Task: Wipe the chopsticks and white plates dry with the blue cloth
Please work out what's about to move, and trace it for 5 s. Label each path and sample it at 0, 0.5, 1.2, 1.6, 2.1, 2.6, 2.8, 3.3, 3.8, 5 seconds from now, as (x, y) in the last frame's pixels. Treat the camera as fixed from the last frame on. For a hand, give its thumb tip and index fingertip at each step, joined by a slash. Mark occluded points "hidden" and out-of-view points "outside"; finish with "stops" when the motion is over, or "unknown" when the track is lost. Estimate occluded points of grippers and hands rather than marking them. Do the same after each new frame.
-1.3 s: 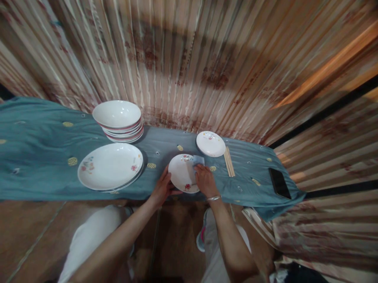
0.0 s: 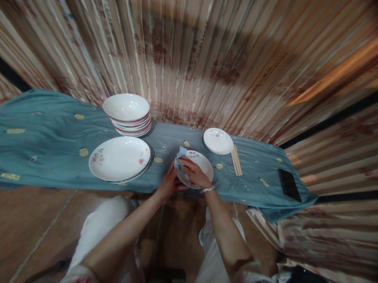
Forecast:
blue cloth: (181, 156) (179, 173) (200, 172) (205, 159) (198, 152) (184, 152) (179, 157) (182, 176) (195, 175) (182, 164)
right hand: (182, 166)/(175, 160) (184, 181)/(178, 182) (205, 178)/(203, 181) (205, 167)/(200, 166) (194, 162)/(192, 152) (182, 165)/(177, 155) (181, 168)/(174, 161) (186, 179)/(180, 181) (201, 180)/(198, 183) (186, 176)/(179, 174)

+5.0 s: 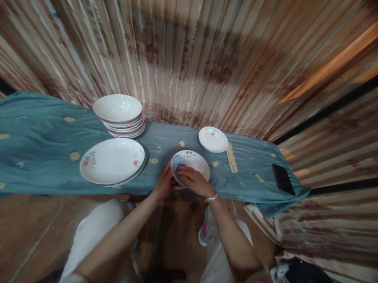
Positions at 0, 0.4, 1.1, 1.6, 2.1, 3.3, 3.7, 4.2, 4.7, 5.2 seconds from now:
blue cloth: (178, 164) (189, 179) (194, 182) (209, 176) (208, 160) (183, 157) (176, 158) (192, 151) (188, 161) (176, 163)
white floral plate: (190, 169) (190, 169) (192, 173) (193, 174) (191, 164) (176, 162) (180, 161) stops
left hand: (176, 169)/(173, 161) (176, 168)/(173, 160) (178, 183)/(175, 165) (190, 186)/(191, 186) (190, 172)/(183, 173) (170, 159)/(170, 158) (178, 163)/(175, 156) (183, 166)/(179, 158) (177, 163)/(175, 157) (178, 165)/(177, 155)
right hand: (182, 176)/(174, 174) (189, 191)/(186, 185) (195, 193)/(191, 193) (213, 175)/(209, 173) (211, 163)/(210, 150) (184, 169)/(184, 156) (179, 170)/(178, 155) (194, 158)/(196, 146) (190, 171)/(192, 158) (182, 176)/(181, 160)

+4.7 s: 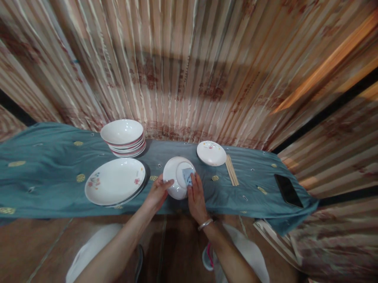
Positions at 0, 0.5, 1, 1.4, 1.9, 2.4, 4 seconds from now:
blue cloth: (188, 177) (176, 180) (177, 168) (197, 167) (200, 177) (195, 187) (179, 176)
left hand: (176, 180)/(175, 174) (177, 182)/(177, 172) (181, 186)/(182, 177) (182, 186)/(182, 179) (179, 184)/(178, 176) (174, 181)/(173, 174) (174, 176)/(177, 172)
right hand: (190, 187)/(192, 174) (182, 193)/(180, 177) (183, 176)/(176, 166) (200, 164)/(195, 158) (203, 174)/(198, 173) (196, 188)/(197, 178) (182, 188)/(178, 172)

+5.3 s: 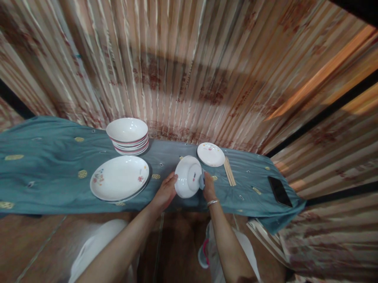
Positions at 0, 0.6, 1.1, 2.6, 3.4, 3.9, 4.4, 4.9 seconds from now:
blue cloth: (202, 180) (192, 188) (176, 181) (190, 171) (176, 187) (180, 172) (183, 159) (198, 172)
white floral plate: (188, 176) (182, 179) (181, 179) (182, 179) (181, 179) (182, 180) stops
left hand: (180, 175)/(182, 173) (171, 174)/(174, 173) (167, 171)/(177, 169) (176, 177)/(175, 174) (176, 177)/(174, 175) (179, 179)/(176, 176) (180, 179)/(180, 176) (180, 179)/(180, 177)
right hand: (204, 174)/(198, 171) (194, 188)/(197, 179) (176, 194)/(175, 180) (191, 168)/(189, 164) (178, 189)/(178, 176) (170, 169)/(165, 170) (183, 156)/(184, 163) (197, 163)/(193, 166)

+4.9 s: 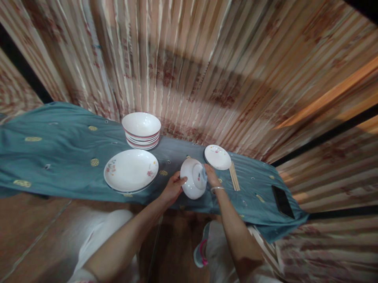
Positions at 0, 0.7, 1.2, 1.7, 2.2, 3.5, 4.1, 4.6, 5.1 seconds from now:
blue cloth: (204, 172) (199, 193) (186, 187) (190, 187) (194, 187) (226, 206) (223, 179) (216, 180) (209, 181)
white floral plate: (193, 178) (191, 179) (189, 179) (190, 179) (189, 178) (218, 177) (217, 158) stops
left hand: (189, 177)/(188, 175) (187, 177)/(184, 174) (185, 177)/(184, 174) (178, 171)/(182, 171) (178, 168)/(186, 170) (210, 189)/(208, 182) (202, 187)/(201, 181) (207, 189)/(205, 183) (193, 183)/(192, 178)
right hand: (205, 163)/(199, 166) (205, 188)/(206, 181) (186, 196)/(191, 182) (179, 183)/(174, 171) (199, 182)/(195, 175) (223, 191)/(219, 195) (221, 168)/(220, 170) unknown

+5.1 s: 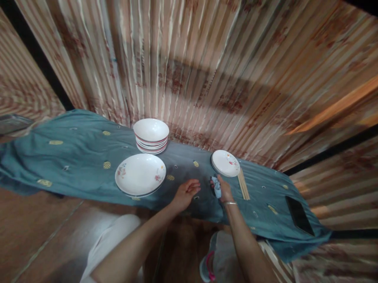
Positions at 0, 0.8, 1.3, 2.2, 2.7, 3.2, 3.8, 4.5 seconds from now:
blue cloth: (216, 187) (162, 194) (161, 195) (214, 209) (206, 179) (212, 179) (197, 173) (207, 182)
white floral plate: (141, 174) (141, 174) (141, 175) (196, 184) (203, 185) stops
left hand: (201, 189)/(199, 183) (125, 171)/(114, 162) (126, 183)/(122, 168) (185, 187)/(177, 173) (193, 180)/(191, 177) (190, 177)/(190, 174) (189, 178)/(190, 174) (193, 181)/(189, 174)
right hand: (216, 173)/(213, 180) (157, 178)/(158, 173) (159, 178)/(159, 173) (215, 191)/(215, 183) (206, 184)/(207, 174) (210, 187)/(205, 183) (199, 176)/(197, 168) (218, 181)/(217, 176)

